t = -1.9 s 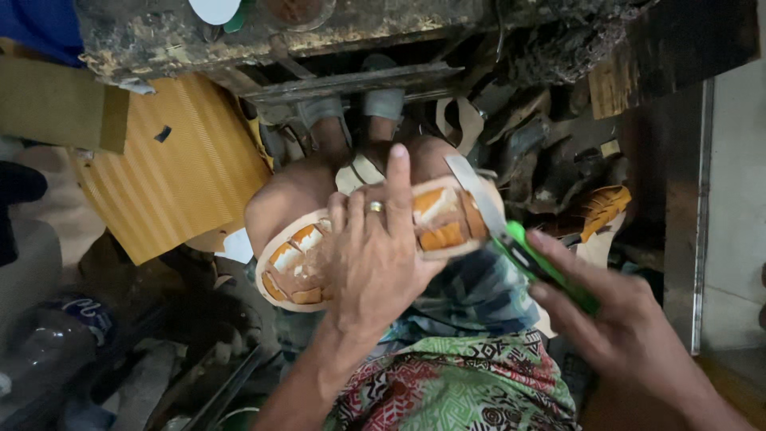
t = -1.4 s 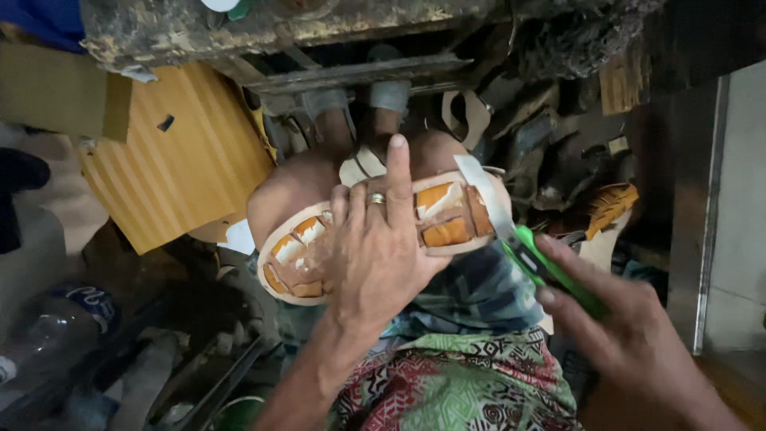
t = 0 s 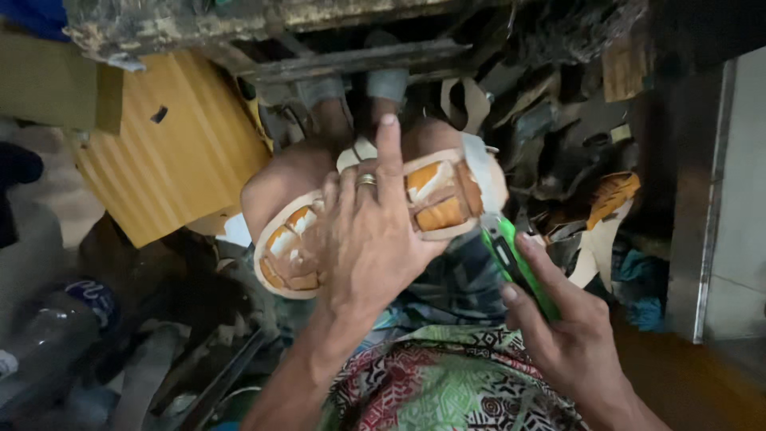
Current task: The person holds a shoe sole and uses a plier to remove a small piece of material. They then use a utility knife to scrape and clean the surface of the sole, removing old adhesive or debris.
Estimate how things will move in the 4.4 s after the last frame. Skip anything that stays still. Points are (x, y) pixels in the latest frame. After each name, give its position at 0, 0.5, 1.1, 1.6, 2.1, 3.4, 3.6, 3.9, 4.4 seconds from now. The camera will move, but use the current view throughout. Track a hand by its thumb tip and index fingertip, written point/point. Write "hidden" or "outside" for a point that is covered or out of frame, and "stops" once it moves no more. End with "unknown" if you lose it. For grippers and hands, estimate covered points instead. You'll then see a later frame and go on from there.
tan sandal with orange strap ends on its sole: (377, 221) (377, 230) (378, 222) (377, 224) (375, 230) (378, 228) (380, 230) (386, 227) (460, 245)
green utility knife: (504, 241) (503, 256) (494, 252) (506, 257) (521, 252) (547, 190) (537, 159) (539, 153) (618, 109)
left hand: (472, 231)/(385, 125) (472, 238)/(385, 132) (472, 231)/(378, 120) (471, 237)/(387, 128) (478, 229)/(390, 134) (484, 217)/(458, 150) (446, 194)/(445, 172) (440, 184)/(433, 175) (502, 231)/(450, 201)
right hand: (512, 301)/(525, 240) (503, 317)/(523, 253) (494, 309)/(517, 248) (516, 320)/(530, 246) (533, 307)/(534, 234) (516, 247)/(578, 185) (499, 222)/(566, 161) (501, 212)/(569, 152) (572, 172)/(647, 109)

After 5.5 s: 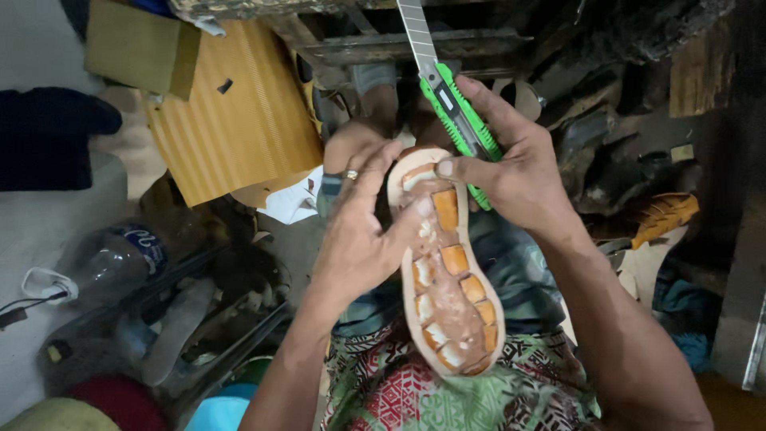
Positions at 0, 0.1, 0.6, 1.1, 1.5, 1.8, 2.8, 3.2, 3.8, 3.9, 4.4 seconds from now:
tan sandal with orange strap ends on its sole: (443, 261) (437, 263) (422, 269) (421, 261) (420, 260) (421, 259) (420, 256) (421, 257) (423, 254) stops
green utility knife: (446, 98) (444, 96) (505, 237) (513, 256) (505, 240) (502, 238) (486, 234) (485, 237) (511, 263) (499, 252) (489, 249)
left hand: (412, 194)/(397, 140) (410, 186)/(400, 141) (367, 137)/(413, 157) (348, 126)/(412, 156) (348, 128)/(413, 158) stops
right hand: (442, 166)/(459, 81) (435, 166)/(457, 81) (531, 277)/(517, 224) (542, 295)/(526, 243) (539, 278)/(517, 228) (534, 276)/(509, 222) (524, 269)/(496, 217) (522, 276)/(495, 222) (544, 300)/(519, 245) (530, 296)/(509, 239) (521, 293)/(500, 239)

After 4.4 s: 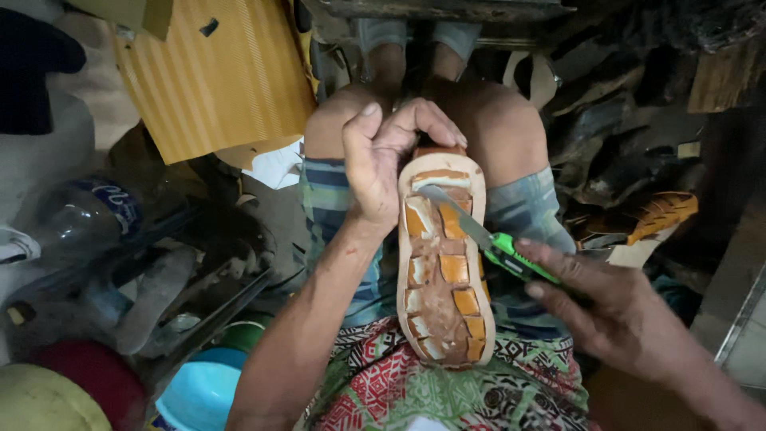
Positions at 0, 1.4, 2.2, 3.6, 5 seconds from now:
tan sandal with orange strap ends on its sole: (444, 256) (442, 259) (445, 260) (434, 261) (427, 260)
green utility knife: (507, 253) (521, 286) (534, 295) (532, 292) (513, 298)
left hand: (371, 110)/(445, 148) (374, 122)/(448, 152) (403, 147)/(441, 158) (332, 275)/(328, 277) (422, 327)/(443, 287)
right hand: (538, 304)/(522, 244) (551, 326)/(535, 273) (568, 346)/(545, 285) (559, 336)/(546, 286) (545, 344)/(523, 292)

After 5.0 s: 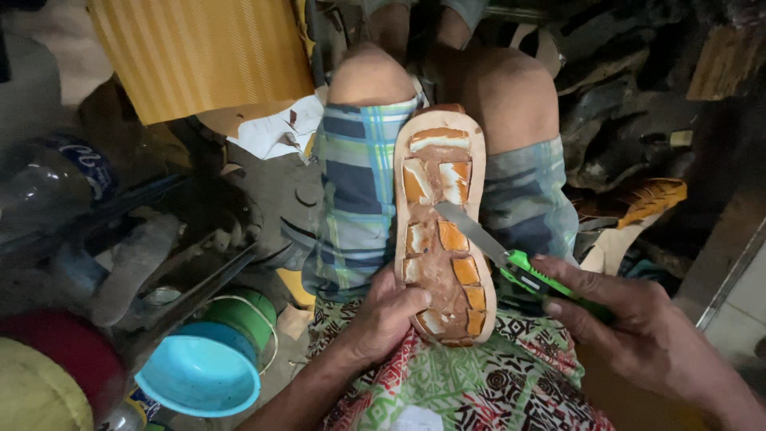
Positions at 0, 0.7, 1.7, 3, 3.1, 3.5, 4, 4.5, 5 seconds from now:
green utility knife: (524, 271) (515, 265) (504, 258) (526, 287) (534, 296) (542, 301) (556, 313) (592, 311) (558, 286)
right hand: (556, 317)/(535, 265) (554, 308)/(529, 251) (549, 308)/(518, 248) (564, 332)/(530, 276) (571, 334)/(535, 285) (578, 346)/(548, 292) (600, 357)/(565, 302) (638, 348)/(608, 293) (595, 323)/(566, 271)

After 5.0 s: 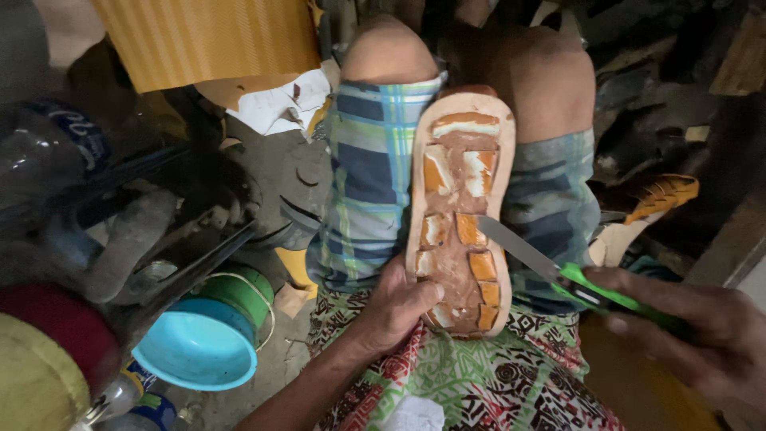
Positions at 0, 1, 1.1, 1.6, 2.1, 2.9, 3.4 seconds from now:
green utility knife: (577, 285) (568, 282) (569, 284) (579, 286) (571, 288) (538, 279) (555, 289)
left hand: (442, 288)/(459, 250) (442, 290)/(461, 252) (442, 289)/(459, 254) (407, 301)/(411, 261) (457, 241)/(467, 222) (456, 243)/(452, 244) (459, 258)/(444, 259)
right hand: (614, 326)/(586, 270) (610, 322)/(577, 271) (616, 324)/(582, 274) (628, 319)/(586, 271) (634, 339)/(586, 286) (584, 327)/(555, 264) (604, 334)/(572, 279)

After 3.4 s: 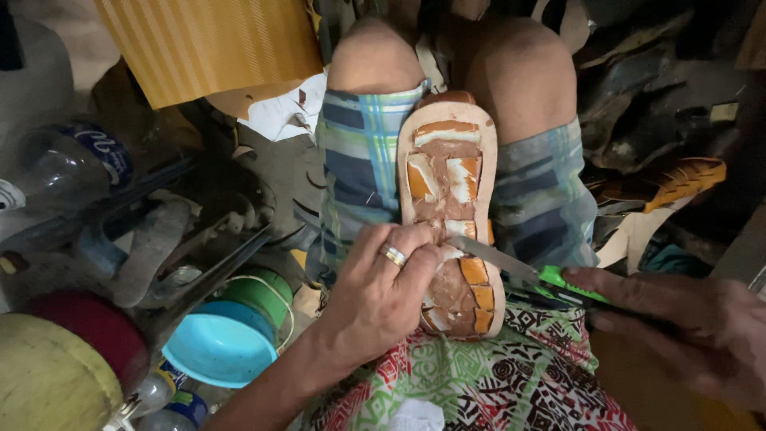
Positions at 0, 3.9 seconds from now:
tan sandal with orange strap ends on its sole: (449, 218) (460, 205)
green utility knife: (557, 284) (582, 215)
left hand: (450, 255)/(436, 256) (312, 415)/(348, 325)
right hand: (608, 329)/(574, 273) (593, 252)/(604, 199)

